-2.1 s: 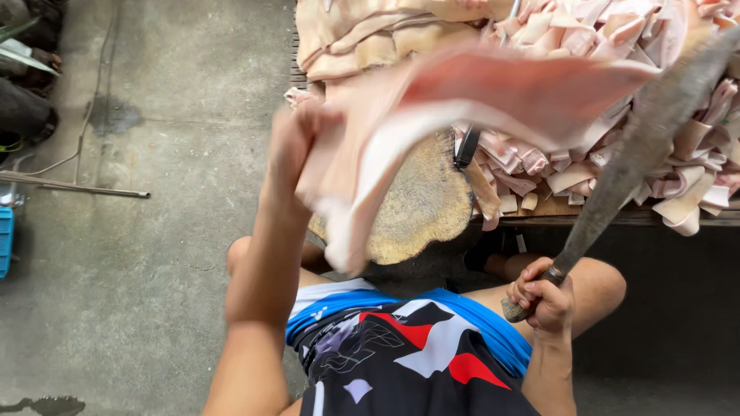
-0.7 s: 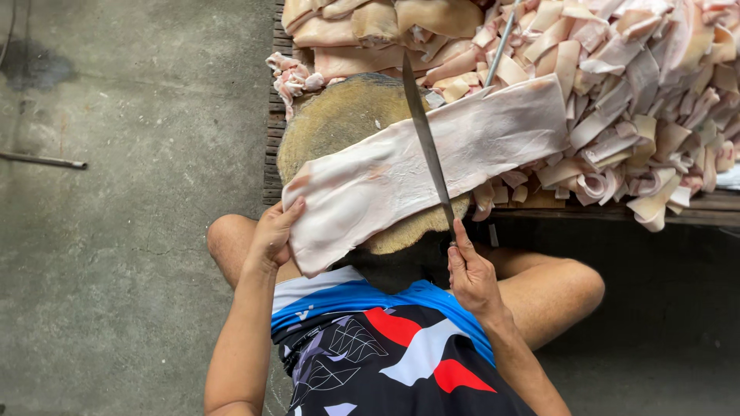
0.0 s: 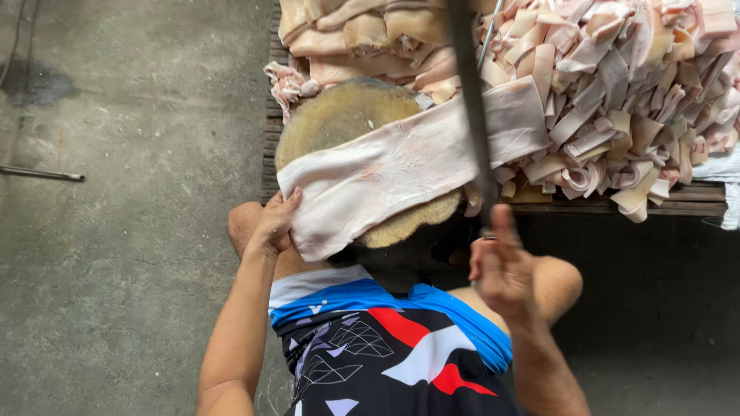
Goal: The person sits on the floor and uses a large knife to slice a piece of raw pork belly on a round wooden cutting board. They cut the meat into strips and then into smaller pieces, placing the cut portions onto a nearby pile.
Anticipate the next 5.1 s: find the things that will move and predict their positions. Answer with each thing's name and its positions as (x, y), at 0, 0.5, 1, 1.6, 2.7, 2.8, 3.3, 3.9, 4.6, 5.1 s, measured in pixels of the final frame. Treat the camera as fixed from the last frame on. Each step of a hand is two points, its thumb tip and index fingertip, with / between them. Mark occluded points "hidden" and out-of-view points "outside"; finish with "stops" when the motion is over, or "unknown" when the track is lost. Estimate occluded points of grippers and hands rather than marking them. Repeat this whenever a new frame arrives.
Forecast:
large machete-style knife: (475, 116) (427, 173) (427, 147) (404, 165) (434, 181) (429, 169) (416, 163) (419, 136) (430, 150) (377, 160)
long pork skin slab: (405, 164) (401, 167) (403, 155) (354, 185) (350, 189) (349, 189) (346, 186) (345, 191) (355, 194) (346, 188)
left hand: (300, 189)/(307, 183) (293, 190)/(299, 181) (300, 183)/(306, 172) (302, 181)/(306, 168) (298, 185)/(301, 168) (295, 183)/(298, 168) (290, 187)/(295, 174) (290, 191)/(295, 179) (310, 181)/(315, 167) (300, 181)/(305, 167)
right hand: (484, 252)/(505, 213) (448, 241)/(450, 212) (447, 216)/(448, 186) (420, 233)/(421, 204) (460, 243)/(459, 213) (456, 246)/(457, 214) (436, 240)/(440, 211) (446, 258)/(458, 225) (439, 227)/(445, 196) (411, 241)/(410, 207)

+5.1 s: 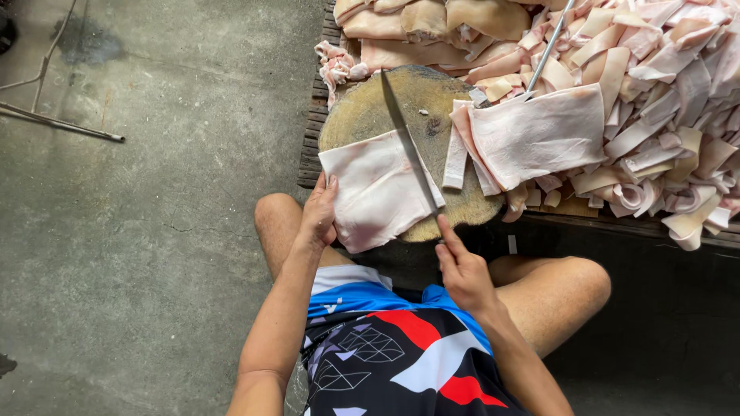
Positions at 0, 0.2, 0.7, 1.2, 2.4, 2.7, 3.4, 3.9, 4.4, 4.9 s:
large machete-style knife: (417, 168) (591, 132) (455, 175) (399, 179) (436, 187) (472, 177) (447, 147) (431, 182) (403, 182) (498, 137)
long pork skin slab: (379, 191) (378, 186) (376, 195) (378, 194) (376, 185) (387, 177) (380, 174) (384, 179) (374, 177) (378, 177)
bunch of pork skin strips: hidden hidden (468, 155) (453, 151) (447, 158) (480, 144) (453, 144) stops
left hand: (334, 179)/(340, 165) (334, 180)/(339, 166) (341, 177)/(345, 166) (342, 182)/(348, 168) (338, 166)/(337, 152) (359, 199)/(350, 190) (341, 187)/(338, 170) (345, 196)/(340, 176) (335, 189)/(328, 171) (336, 186)/(332, 169)
right hand: (442, 254)/(445, 219) (491, 287)/(494, 261) (463, 247)/(470, 221) (420, 253)/(421, 223) (460, 251)/(464, 222) (487, 237)/(493, 207) (463, 271)/(468, 234) (446, 260)/(451, 232) (424, 254)/(427, 224) (454, 270)/(461, 246)

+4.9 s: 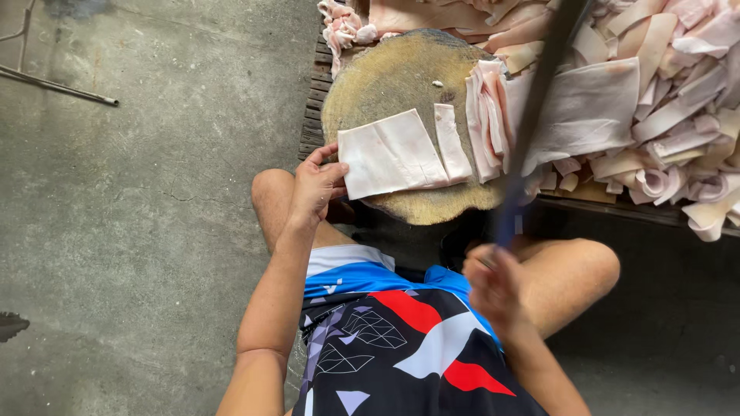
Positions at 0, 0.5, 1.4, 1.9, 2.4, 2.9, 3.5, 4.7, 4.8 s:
large machete-style knife: (530, 116) (448, 134) (419, 180) (421, 181) (414, 178) (463, 140) (413, 149) (439, 153) (438, 156)
long pork skin slab: (390, 155) (385, 161) (391, 172) (387, 169) (381, 172) (419, 166) (400, 164) (388, 143) (388, 143)
left hand: (346, 164)/(341, 145) (357, 171)/(353, 155) (351, 169)/(349, 157) (388, 159)/(391, 150) (354, 154)/(356, 146) (386, 148)/(389, 141) (370, 146)/(369, 142) (352, 166)/(338, 159) (360, 149)/(343, 130)
right hand: (472, 258)/(482, 233) (456, 242)/(466, 209) (435, 254)/(438, 225) (441, 260)/(446, 226) (432, 262)/(438, 227) (468, 215)/(479, 181) (433, 238)/(440, 205) (452, 245)/(460, 211) (453, 243)/(460, 210)

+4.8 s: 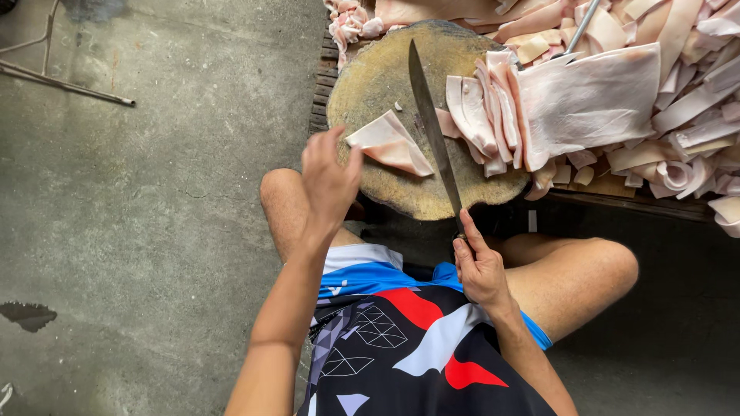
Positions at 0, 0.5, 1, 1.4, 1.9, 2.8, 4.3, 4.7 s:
large machete-style knife: (441, 156) (443, 160) (450, 156) (411, 166) (450, 124) (427, 130) (568, 164) (594, 192)
long pork skin slab: (391, 143) (404, 168) (404, 169) (394, 171) (395, 166) (383, 162) hidden hidden
bunch of pork skin strips: (486, 113) (486, 113) (486, 113) (486, 113) (486, 113) (486, 113) (478, 133) (462, 163)
left hand: (362, 151)/(344, 133) (397, 162)/(386, 148) (374, 163)/(375, 161) (362, 165)/(361, 160) (361, 161)/(362, 156) (357, 157)/(358, 151) (452, 155)/(474, 145) (462, 185)/(481, 138)
right hand: (456, 244)/(464, 210) (458, 238)/(468, 202) (460, 243)/(470, 207) (428, 246)/(434, 213) (452, 263)/(467, 236) (451, 272)/(464, 236) (539, 270)/(567, 234) (557, 281)/(587, 248)

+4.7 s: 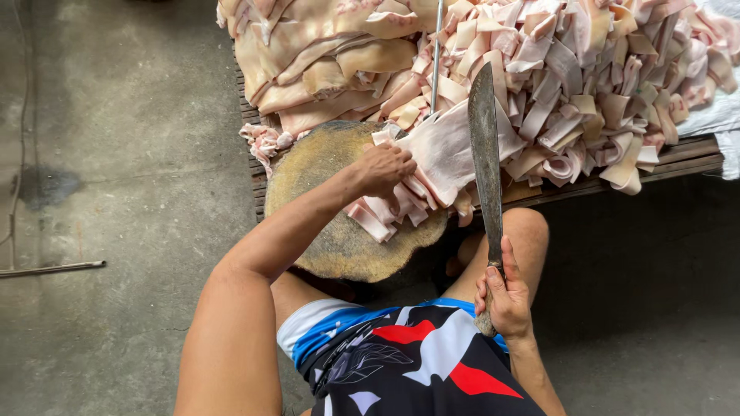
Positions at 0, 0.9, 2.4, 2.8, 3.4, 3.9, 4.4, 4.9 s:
large machete-style knife: (489, 191) (448, 188) (568, 139) (475, 167) (381, 194) (384, 197) (372, 203) (526, 180)
rectangular pork skin half: (460, 147) (460, 147) (448, 148) (374, 213) (340, 218) (341, 214) (332, 225) (334, 222)
bunch of pork skin strips: (391, 199) (387, 219) hidden hidden hidden hidden hidden hidden
left hand: (392, 218)/(397, 175) (383, 237)/(396, 200) (407, 169)/(402, 161) (329, 220)/(325, 204) (282, 216)/(286, 200) stops
right hand: (490, 274)/(504, 238) (463, 261)/(470, 228) (543, 217)/(570, 187) (485, 263)/(498, 225) (412, 257)/(409, 225) (419, 267)/(418, 243) (406, 272)/(401, 243) (434, 291)/(445, 265)

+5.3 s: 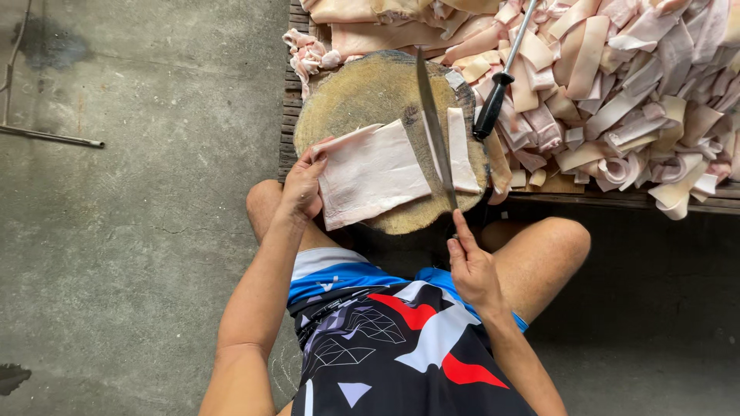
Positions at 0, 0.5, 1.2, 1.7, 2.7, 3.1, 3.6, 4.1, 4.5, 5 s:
large machete-style knife: (442, 159) (415, 152) (452, 147) (412, 165) (454, 137) (448, 156) (401, 165) (488, 129) (443, 148) (473, 132)
rectangular pork skin half: (369, 173) (374, 170) (357, 157) (386, 177) (395, 172) (375, 171) (380, 175) (380, 175) (382, 176) (383, 167)
left hand: (329, 153)/(335, 138) (333, 154)/(338, 140) (323, 162)/(321, 149) (357, 167)/(351, 162) (364, 167)/(363, 165) (364, 188)/(355, 178) (360, 195)/(360, 192) (354, 198)/(348, 182) (360, 188)/(355, 171) (351, 164)/(363, 146)
right hand: (452, 244)/(459, 211) (440, 245)/(447, 209) (456, 229)/(465, 200) (425, 246)/(430, 216) (455, 231)/(466, 199) (455, 235)/(464, 205) (425, 243)/(429, 213) (448, 263)/(458, 239) (450, 226)/(458, 197) (472, 258)/(496, 225)

